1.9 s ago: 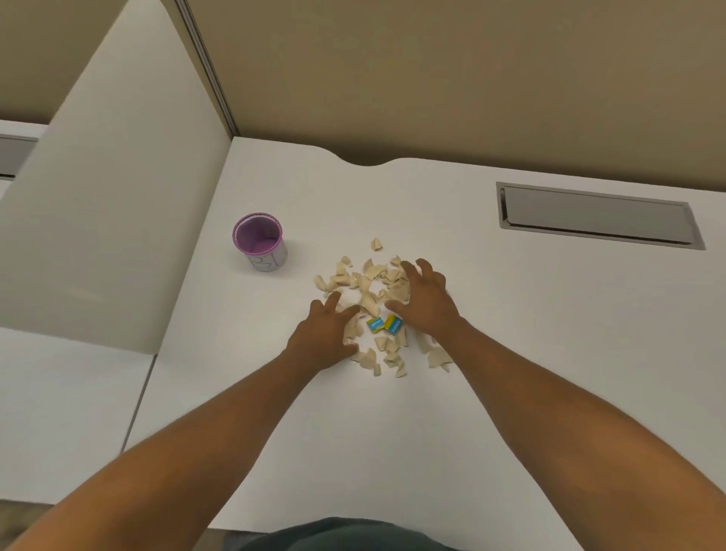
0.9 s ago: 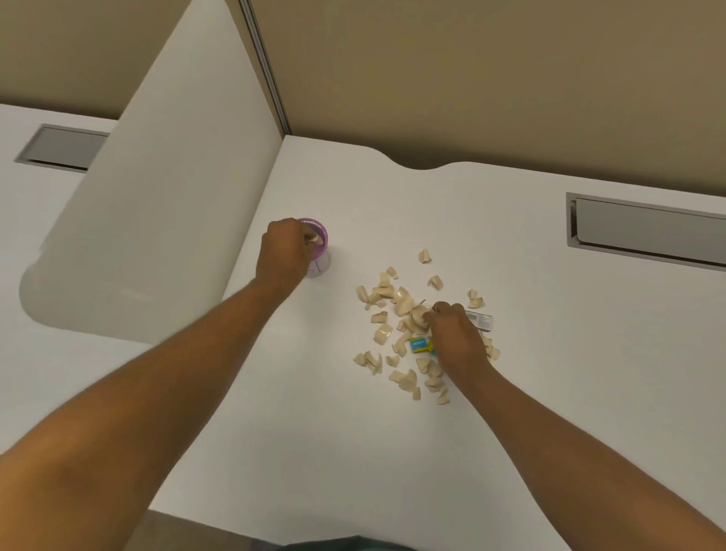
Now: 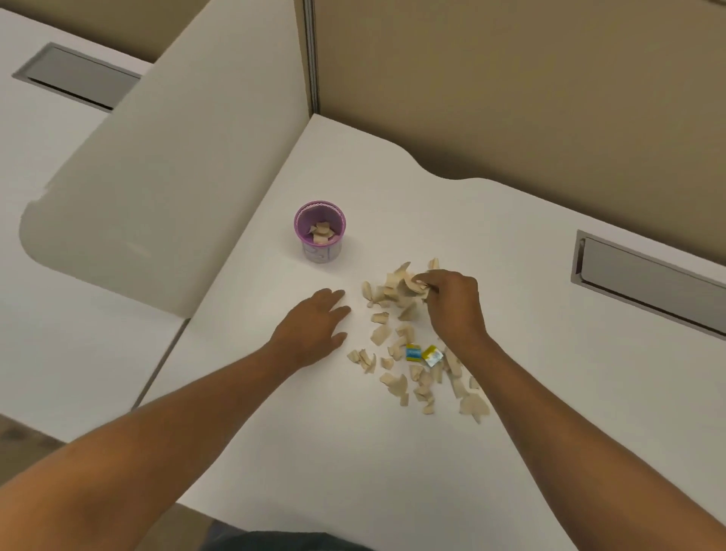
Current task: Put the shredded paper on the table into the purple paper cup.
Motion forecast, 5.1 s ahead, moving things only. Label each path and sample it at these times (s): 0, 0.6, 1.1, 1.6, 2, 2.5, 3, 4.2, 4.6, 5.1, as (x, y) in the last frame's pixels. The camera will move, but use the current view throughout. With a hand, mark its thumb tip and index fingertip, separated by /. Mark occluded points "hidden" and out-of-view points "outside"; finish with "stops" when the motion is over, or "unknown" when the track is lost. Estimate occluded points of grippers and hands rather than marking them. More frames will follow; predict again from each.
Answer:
shredded beige paper: (408, 341) (402, 346) (406, 344) (418, 350) (420, 352) (405, 355) (428, 362) (404, 370) (420, 376) (434, 380)
left hand: (344, 333)/(346, 304) (347, 335)/(347, 304) (347, 333)/(347, 305) (349, 331)/(353, 310) (390, 335)/(394, 271) (368, 321)/(373, 309) (349, 326)/(353, 326) (359, 351)/(354, 325) (367, 382)/(370, 342) (346, 352)/(354, 356)
right hand: (442, 292)/(418, 278) (330, 232)/(326, 226) (329, 222)/(310, 210) (423, 278)/(414, 276) (440, 293)/(433, 280) (383, 345)/(395, 312) (409, 361)/(397, 347) (375, 267)/(362, 261) (324, 230)/(317, 225) (398, 256)/(383, 244)

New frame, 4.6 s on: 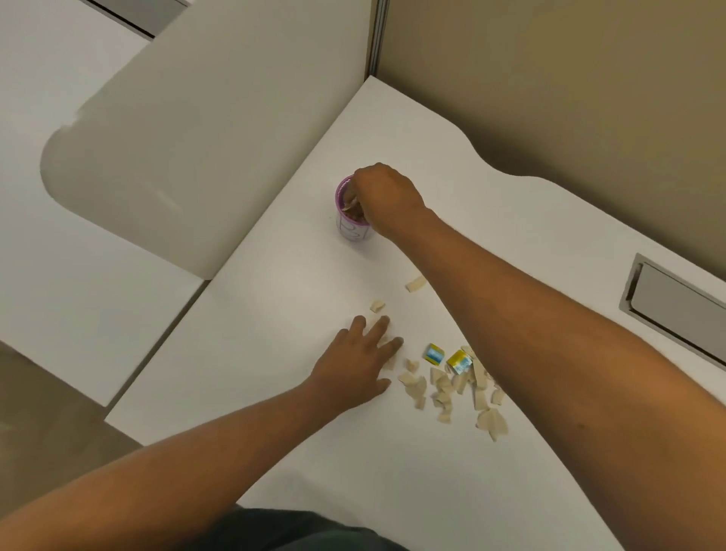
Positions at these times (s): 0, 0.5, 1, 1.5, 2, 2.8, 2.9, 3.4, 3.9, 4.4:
shredded beige paper: (445, 384) (455, 388) (446, 383) (443, 387) (451, 394) (445, 396) (445, 398) (458, 415) (442, 386) (461, 404)
left hand: (386, 379)/(394, 337) (367, 343)/(374, 349) (374, 337)/(384, 333) (361, 203)/(367, 200) (383, 213)/(384, 203) (370, 343)/(374, 323) (369, 343)/(373, 319) (398, 370)/(406, 333) (420, 387)/(420, 357) (390, 402)/(397, 352)
right hand: (368, 210)/(360, 203) (448, 253)/(433, 238) (427, 397)/(474, 369) (474, 404)/(464, 384) (495, 390)/(485, 373) (371, 213)/(356, 207) (368, 210)/(356, 204) (493, 321)/(494, 304) (436, 390)/(451, 365) (451, 447)/(495, 402)

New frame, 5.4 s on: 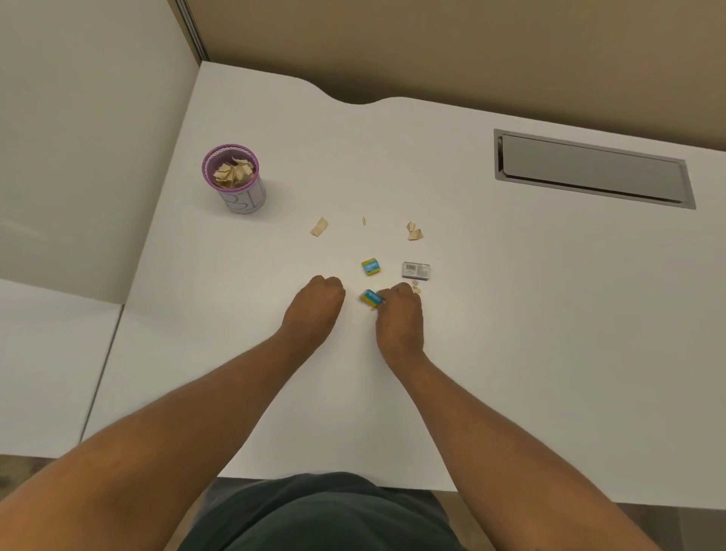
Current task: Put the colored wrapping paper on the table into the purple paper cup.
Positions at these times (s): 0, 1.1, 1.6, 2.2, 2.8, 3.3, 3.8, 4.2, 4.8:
shredded beige paper: (388, 302) (390, 312) (393, 308) (222, 167) (242, 174) stops
blue and yellow wrapper: (372, 299) (372, 299) (372, 299) (372, 299) (372, 299) (372, 299) (372, 299) (368, 284) (334, 291)
left hand: (321, 299)/(331, 303) (246, 172)/(242, 175) (257, 183)/(267, 177) (301, 315)/(296, 270) (303, 314)/(298, 269) (311, 270)/(312, 241) (334, 282)/(343, 257) (366, 308)/(371, 292) (344, 290)/(343, 264)
right hand: (394, 307)/(381, 298) (390, 310)/(388, 298) (386, 295)/(397, 282) (231, 156)/(225, 152) (289, 143)/(282, 145) (382, 258)/(378, 240) (420, 311)/(428, 292) (403, 308)/(406, 287) (387, 289)/(386, 264)

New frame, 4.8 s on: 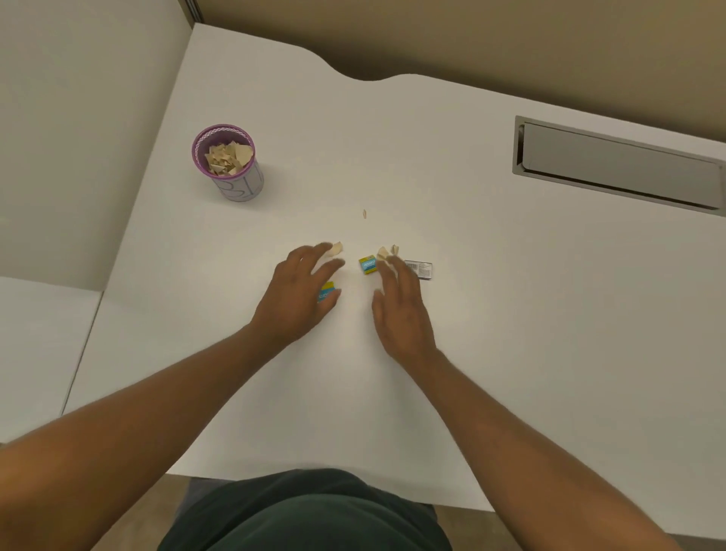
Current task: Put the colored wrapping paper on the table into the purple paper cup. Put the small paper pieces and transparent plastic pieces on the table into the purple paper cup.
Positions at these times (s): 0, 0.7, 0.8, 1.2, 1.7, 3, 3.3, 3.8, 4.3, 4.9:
blue and yellow wrapper: (368, 265) (374, 298) (377, 303) (382, 305) hidden (222, 149) stops
blue and yellow wrapper: (326, 291) (324, 299) (322, 294) (312, 272) (228, 145) (219, 169) stops
left hand: (336, 290)/(337, 260) (312, 298)/(320, 289) (313, 291)/(321, 287) (312, 274)/(317, 261) (237, 149)/(223, 156) (276, 254)/(279, 270) (305, 297)/(310, 291) (325, 287)/(334, 274) (351, 227)/(352, 230) (299, 213)/(307, 208)
right hand: (384, 291)/(384, 263) (366, 318)/(367, 291) (375, 328)/(367, 296) (385, 321)/(372, 303) (388, 316)/(378, 310) (335, 154)/(326, 149) (345, 245)/(355, 214) (397, 306)/(416, 282) (397, 323)/(389, 309) (403, 326)/(389, 330)

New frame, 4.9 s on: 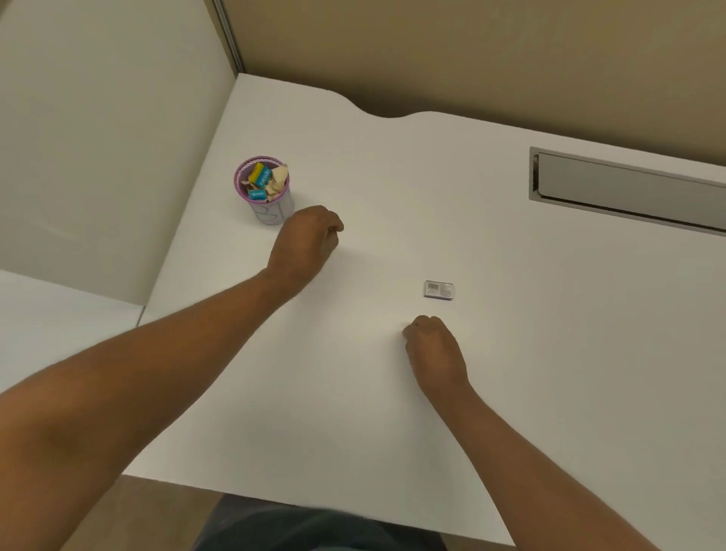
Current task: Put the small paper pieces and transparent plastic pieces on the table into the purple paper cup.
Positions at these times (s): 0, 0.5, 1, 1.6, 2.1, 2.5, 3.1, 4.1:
small transparent plastic piece: (439, 290) (439, 290) (439, 290) (439, 290) (439, 290) (439, 290) (307, 202) (269, 187)
left hand: (328, 234)/(336, 230) (255, 188)/(267, 188) (254, 182)/(264, 181) (300, 302)/(282, 265) (313, 346)/(280, 276) stops
right hand: (425, 345)/(412, 348) (427, 348)/(414, 349) (420, 335)/(410, 336) (271, 178)/(266, 173) (268, 176)/(259, 177) (424, 279)/(424, 254) (301, 213)/(304, 200) (275, 179)/(273, 180)

